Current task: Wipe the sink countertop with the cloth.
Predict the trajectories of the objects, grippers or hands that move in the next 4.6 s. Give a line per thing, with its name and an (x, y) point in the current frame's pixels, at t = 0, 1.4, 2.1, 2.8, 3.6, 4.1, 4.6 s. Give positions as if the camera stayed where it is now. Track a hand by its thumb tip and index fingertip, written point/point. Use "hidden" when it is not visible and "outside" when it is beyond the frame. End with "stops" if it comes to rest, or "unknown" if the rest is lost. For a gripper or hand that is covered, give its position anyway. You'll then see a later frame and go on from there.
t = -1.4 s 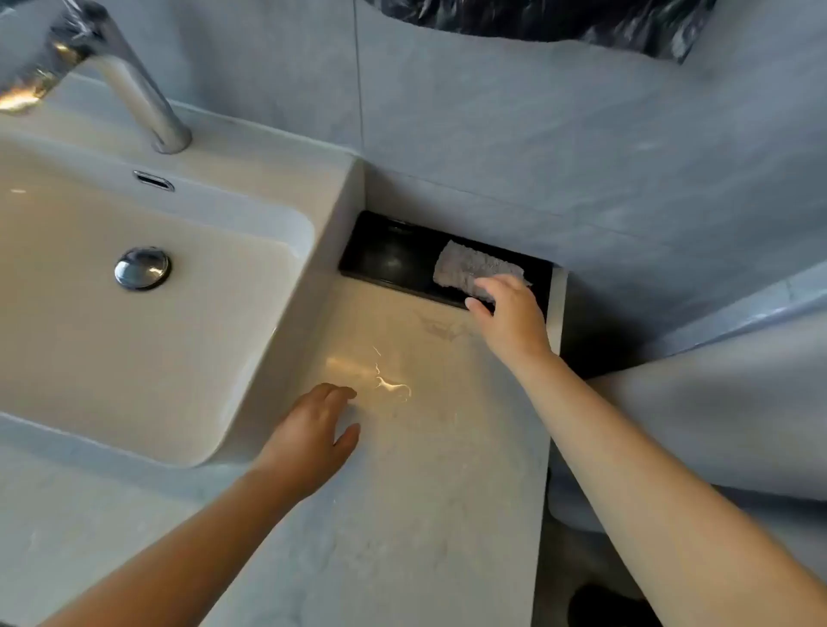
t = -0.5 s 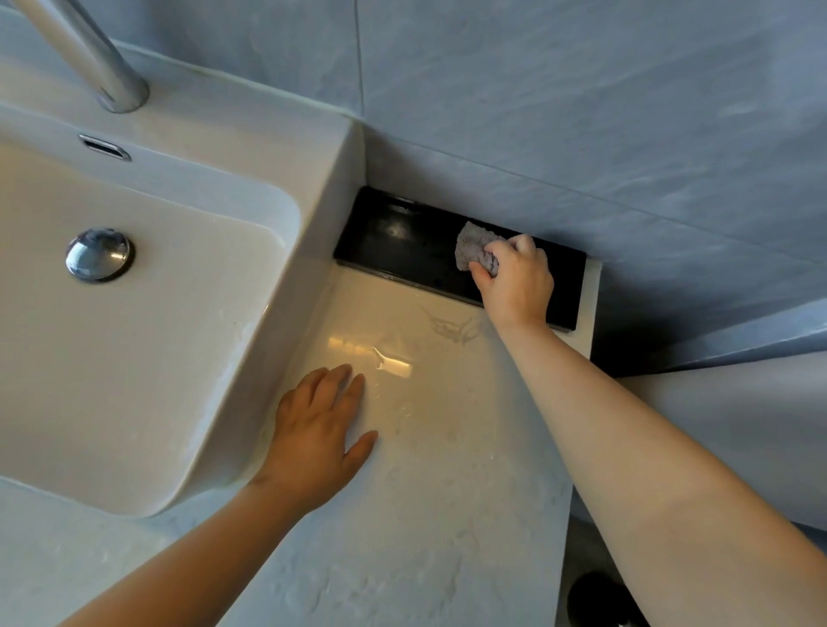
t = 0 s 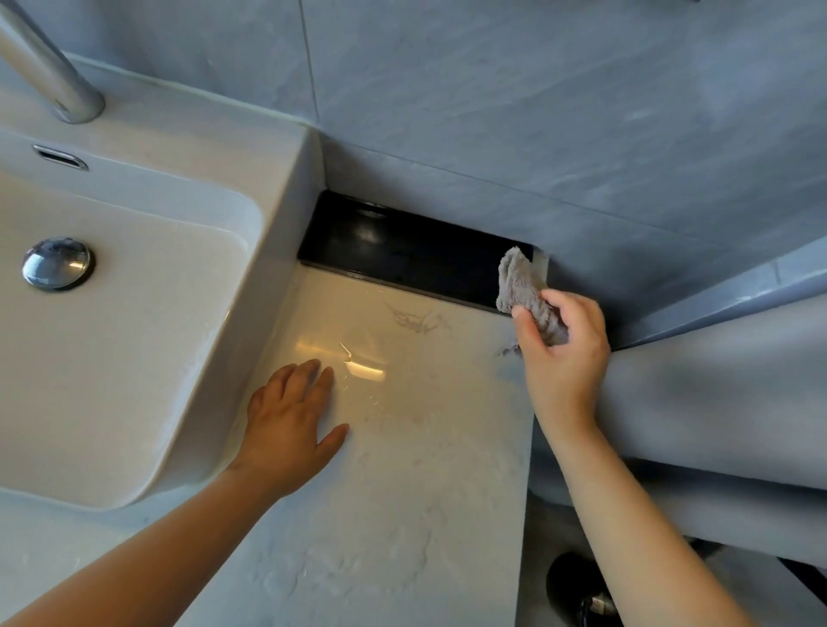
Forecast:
small gray cloth: (529, 296) (497, 343) (437, 386) (442, 318) (410, 309) (367, 370) (381, 299)
left hand: (350, 422)/(325, 367) (350, 432)/(324, 369) (345, 432)/(323, 376) (335, 441)/(310, 379) (313, 454)/(284, 389) (310, 455)/(282, 388) (302, 478)/(267, 431)
right hand: (523, 311)/(539, 298) (492, 352)/(498, 329) (430, 393)/(432, 371) (440, 326)/(443, 305) (411, 318)/(412, 298) (369, 379)/(367, 358) (381, 311)/(381, 290)

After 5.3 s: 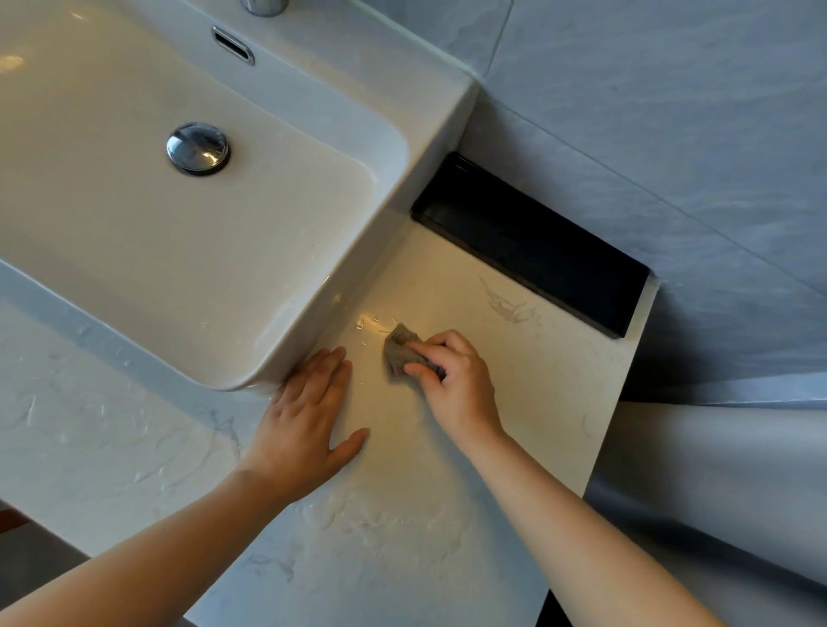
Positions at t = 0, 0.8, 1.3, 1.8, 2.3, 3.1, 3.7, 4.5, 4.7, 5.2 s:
small gray cloth: (408, 354) (405, 297) (417, 236) (384, 278) (348, 355) (372, 381) (472, 352) (521, 400) (505, 414) (474, 481)
left hand: (366, 428)/(339, 369) (364, 425)/(339, 369) (338, 445)/(316, 389) (332, 456)/(313, 399) (326, 470)/(310, 403) (320, 475)/(311, 400) (314, 481)/(308, 406) (340, 487)/(337, 391) (357, 504)/(364, 409) (364, 518)/(370, 433)
right hand: (410, 363)/(409, 341) (408, 308)/(406, 286) (419, 248)/(418, 233) (383, 290)/(382, 270) (353, 364)/(345, 351) (369, 394)/(369, 371) (473, 359)/(482, 339) (517, 410)/(528, 387) (502, 423)/(511, 400) (468, 492)/(478, 460)

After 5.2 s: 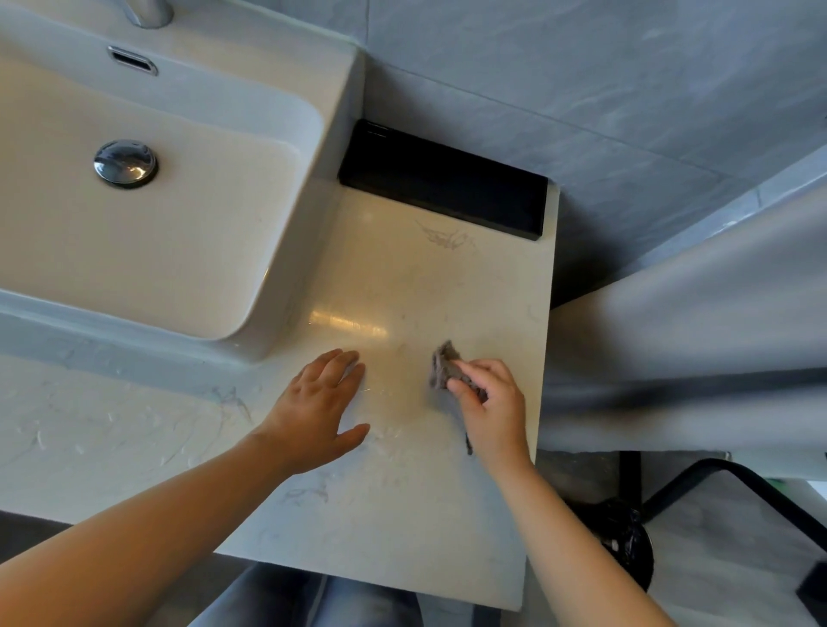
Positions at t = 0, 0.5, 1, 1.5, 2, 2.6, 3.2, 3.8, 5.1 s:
small gray cloth: (452, 371) (509, 348) (461, 405) (491, 403) (469, 448) (477, 391) (436, 433) (411, 391) (320, 462)
left hand: (372, 424)/(358, 367) (370, 432)/(350, 381) (370, 434)/(352, 376) (368, 436)/(355, 372) (373, 427)/(361, 361) (318, 506)/(289, 442) (319, 516)/(290, 439) (300, 518)/(282, 448) (242, 532)/(209, 470)
right hand: (451, 381)/(451, 354) (506, 358)/(514, 340) (462, 415)/(466, 391) (486, 412)/(496, 393) (466, 457)/(473, 433) (474, 402)/(481, 382) (437, 446)/(440, 423) (412, 404)/(416, 382) (319, 474)/(318, 446)

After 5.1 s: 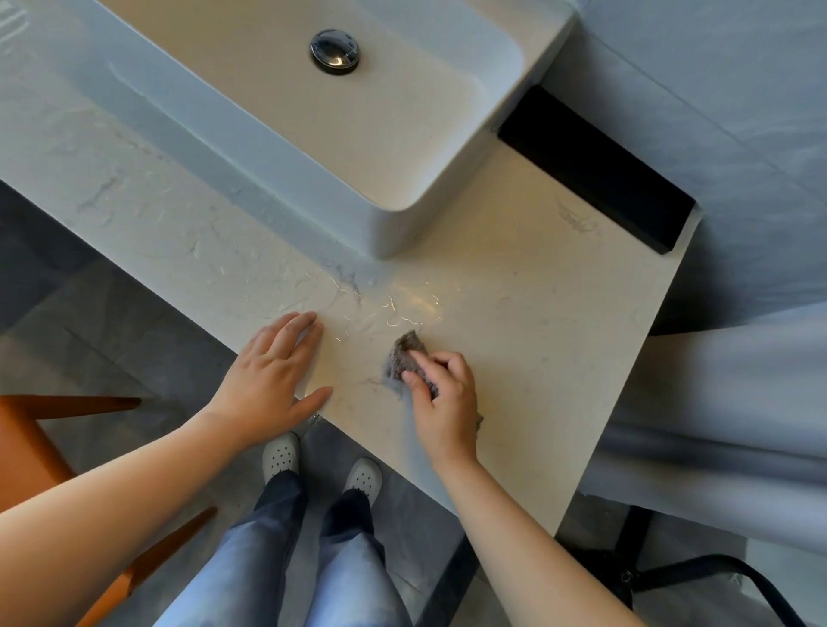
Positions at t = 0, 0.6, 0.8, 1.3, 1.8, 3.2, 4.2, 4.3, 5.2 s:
small gray cloth: (410, 362) (471, 265) (441, 284) (432, 282) (399, 272) (493, 434) (563, 423) (563, 419) (538, 469)
left hand: (329, 389)/(312, 332) (328, 388)/(314, 331) (328, 389)/(315, 330) (326, 392)/(317, 329) (322, 390)/(318, 328) (403, 453)/(394, 398) (419, 454)/(409, 409) (415, 456)/(404, 412) (339, 484)/(343, 423)
right hand: (407, 371)/(411, 348) (468, 273)/(475, 260) (438, 296)/(444, 279) (432, 292)/(440, 273) (394, 285)/(398, 266) (477, 452)/(516, 421) (531, 438)/(563, 414) (542, 433)/(564, 412) (521, 477)/(541, 459)

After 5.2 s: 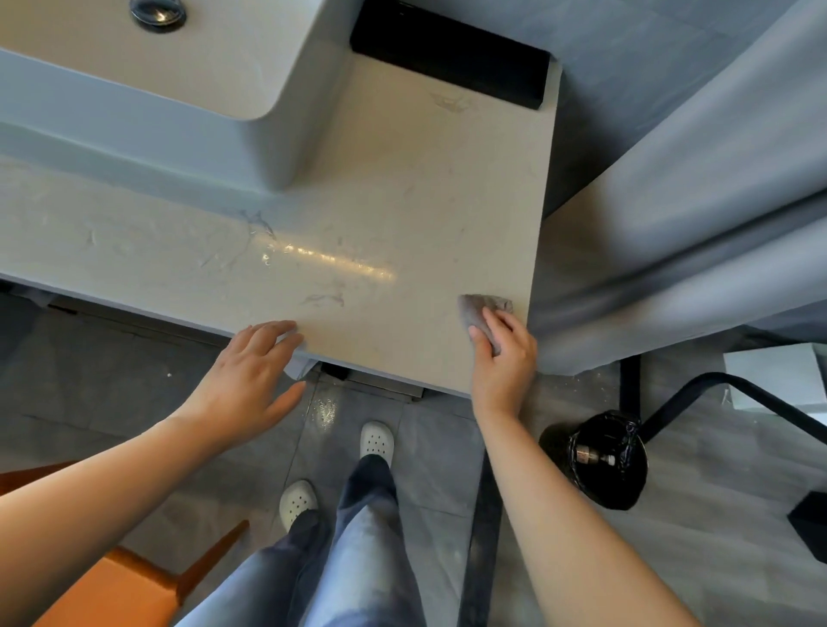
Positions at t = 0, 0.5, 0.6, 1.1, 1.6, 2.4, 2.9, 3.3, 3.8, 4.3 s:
small gray cloth: (485, 318) (390, 316) (422, 269) (349, 301) (396, 228) (264, 336) (329, 205) (277, 256) (262, 279) (279, 209)
left hand: (305, 383)/(297, 342) (262, 392)/(256, 340) (263, 391)/(258, 339) (267, 388)/(258, 340) (269, 390)/(259, 337) (203, 332)/(172, 291) (209, 323)/(176, 296) (201, 327)/(174, 291) (157, 311)/(112, 276) (133, 313)/(72, 262)
right hand: (473, 331)/(485, 309) (389, 329)/(394, 303) (418, 281)/(426, 259) (352, 320)/(349, 296) (393, 241)/(398, 219) (275, 340)/(260, 315) (329, 221)/(328, 201) (284, 271)/(278, 250) (267, 287)/(259, 259) (277, 222)/(280, 203)

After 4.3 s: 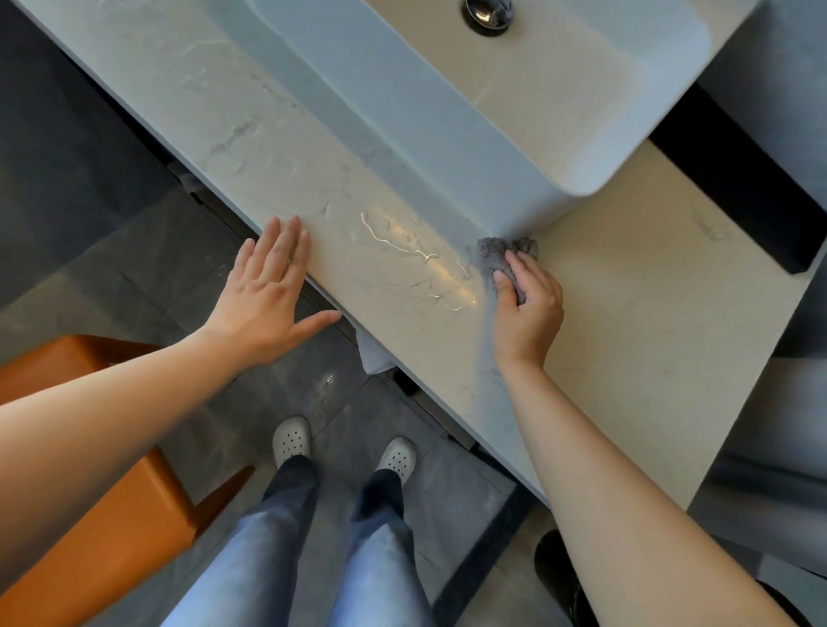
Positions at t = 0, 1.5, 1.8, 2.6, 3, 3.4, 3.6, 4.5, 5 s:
small gray cloth: (507, 264) (446, 228) (418, 233) (434, 204) (423, 197) (379, 218) (326, 262) (402, 171) (377, 151)
left hand: (339, 310)/(304, 229) (307, 274)/(300, 241) (304, 270)/(299, 231) (278, 225)/(254, 161) (278, 225)/(255, 161) (281, 226)/(256, 165) (277, 227)/(258, 167) (273, 223)/(256, 171) (266, 223)/(254, 173)
right hand: (499, 277)/(509, 257) (443, 241)/(452, 218) (417, 250)/(425, 228) (428, 218)/(439, 197) (419, 212)/(429, 191) (378, 237)/(386, 214) (328, 278)/(331, 254) (400, 182)/(409, 162) (377, 159)/(388, 139)

